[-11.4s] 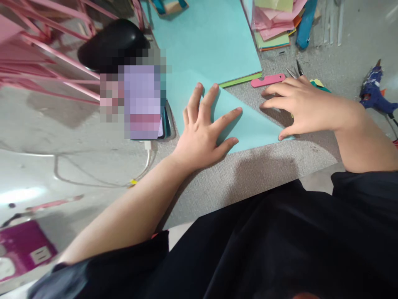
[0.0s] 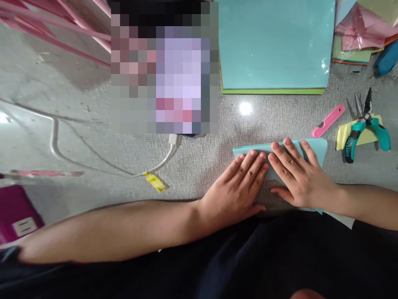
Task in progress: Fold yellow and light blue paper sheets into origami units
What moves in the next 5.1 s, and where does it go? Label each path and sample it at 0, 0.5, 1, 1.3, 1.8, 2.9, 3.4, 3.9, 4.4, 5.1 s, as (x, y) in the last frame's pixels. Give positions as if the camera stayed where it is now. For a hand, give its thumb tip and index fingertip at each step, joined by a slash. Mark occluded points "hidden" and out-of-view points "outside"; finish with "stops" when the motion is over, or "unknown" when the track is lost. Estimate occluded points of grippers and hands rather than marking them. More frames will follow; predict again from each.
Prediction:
left hand: (265, 206)/(266, 163) (262, 206)/(264, 161) (264, 206)/(263, 163) (269, 206)/(261, 164) (272, 206)/(258, 169) (247, 170)/(247, 165) (248, 171)/(248, 163) (251, 173)/(260, 162) stops
right hand: (269, 189)/(270, 156) (268, 190)/(268, 154) (268, 189)/(268, 155) (268, 189)/(263, 157) (268, 188)/(264, 157) (269, 186)/(264, 157) (269, 187)/(263, 157) (268, 188)/(262, 154) (265, 186)/(266, 144) (282, 172)/(280, 143)

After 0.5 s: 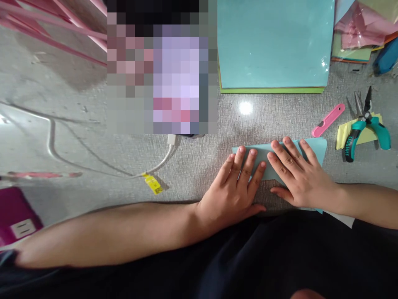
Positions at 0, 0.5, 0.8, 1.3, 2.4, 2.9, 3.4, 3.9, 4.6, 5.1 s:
left hand: (263, 206)/(263, 161) (264, 206)/(263, 163) (269, 205)/(261, 164) (272, 206)/(258, 169) (246, 170)/(246, 165) (248, 171)/(248, 163) (251, 173)/(259, 162) (250, 171)/(262, 161) (252, 172)/(261, 162) (252, 172)/(256, 162)
right hand: (268, 189)/(268, 154) (268, 189)/(267, 154) (268, 188)/(263, 156) (268, 187)/(264, 157) (269, 186)/(264, 156) (269, 186)/(263, 157) (268, 188)/(261, 154) (265, 186)/(265, 144) (282, 171)/(280, 143) (301, 161)/(295, 138)

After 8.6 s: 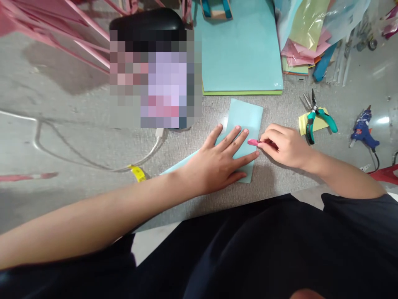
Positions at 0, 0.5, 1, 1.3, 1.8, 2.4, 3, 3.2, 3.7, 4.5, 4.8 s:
light blue paper sheet: (238, 143) (240, 143) (238, 142) (237, 140) (237, 138) (236, 135) (244, 145) (243, 146) (243, 146) (242, 145) (245, 147)
small pink folding knife: (257, 144) (259, 119) (268, 103) (257, 120) (251, 147) (250, 175) (252, 162) (258, 141) (268, 113) (247, 172) (244, 190)
left hand: (240, 171)/(259, 153) (243, 175)/(256, 150) (244, 173)/(250, 142) (245, 165)/(240, 125) (233, 155)/(241, 124) (233, 154)/(242, 120) (242, 173)/(248, 138) (242, 174)/(249, 139) (243, 173)/(250, 139) (238, 163)/(249, 135) (238, 163)/(248, 136)
right hand: (257, 144)/(262, 148) (257, 118)/(270, 125) (269, 106)/(271, 111) (261, 118)/(257, 122) (255, 141)/(257, 149) (250, 166)/(264, 174) (257, 160)/(267, 165) (262, 141)/(267, 148) (270, 115)/(274, 122) (252, 165)/(260, 171) (243, 188)/(260, 190)

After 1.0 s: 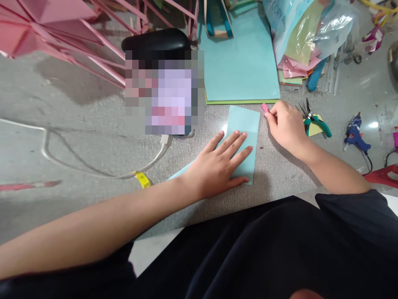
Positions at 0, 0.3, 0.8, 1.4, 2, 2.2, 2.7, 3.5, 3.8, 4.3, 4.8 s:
light blue paper sheet: (238, 147) (237, 145) (237, 144) (237, 141) (244, 150) (243, 151) (243, 151) (242, 150) (245, 152) (242, 150) (246, 159)
small pink folding knife: (266, 110) (256, 126) (252, 152) (251, 179) (253, 166) (258, 146) (267, 120) (249, 177) (247, 194) (270, 127) (285, 116)
left hand: (244, 177)/(250, 147) (245, 170)/(240, 131) (234, 160)/(241, 130) (234, 159)/(242, 127) (243, 178)/(248, 144) (242, 179)/(249, 145) (244, 177)/(249, 144) (239, 168)/(249, 141) (238, 168)/(248, 142) (233, 162)/(241, 134) (223, 155)/(236, 134)
right hand: (267, 113)/(269, 118) (259, 124)/(256, 128) (255, 146)/(256, 154) (251, 170)/(264, 178) (257, 164)/(266, 169) (261, 146)/(266, 152) (268, 121)/(272, 128) (252, 169)/(260, 175) (244, 192)/(260, 194) (272, 127)/(270, 131) (264, 145)/(245, 141)

